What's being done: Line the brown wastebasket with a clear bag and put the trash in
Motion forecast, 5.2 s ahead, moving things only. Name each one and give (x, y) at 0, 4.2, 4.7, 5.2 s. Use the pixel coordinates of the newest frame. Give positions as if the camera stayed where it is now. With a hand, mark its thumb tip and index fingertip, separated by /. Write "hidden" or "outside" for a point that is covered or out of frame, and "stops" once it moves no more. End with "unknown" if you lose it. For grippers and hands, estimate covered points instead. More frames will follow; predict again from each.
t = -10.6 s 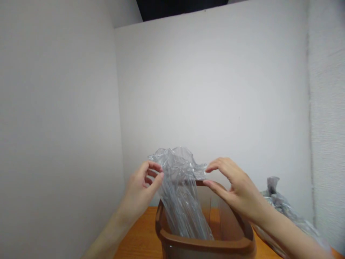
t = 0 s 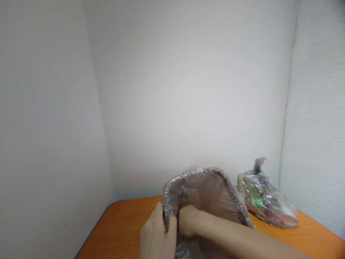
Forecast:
brown plastic wastebasket: (208, 219) (201, 215) stops
clear plastic liner bag: (204, 201) (198, 190) stops
left hand: (166, 213)/(170, 215) (163, 214)/(164, 211) (165, 219)/(162, 213) (153, 212)/(151, 202)
right hand: (183, 239)/(179, 236) (240, 212)/(236, 211) unknown

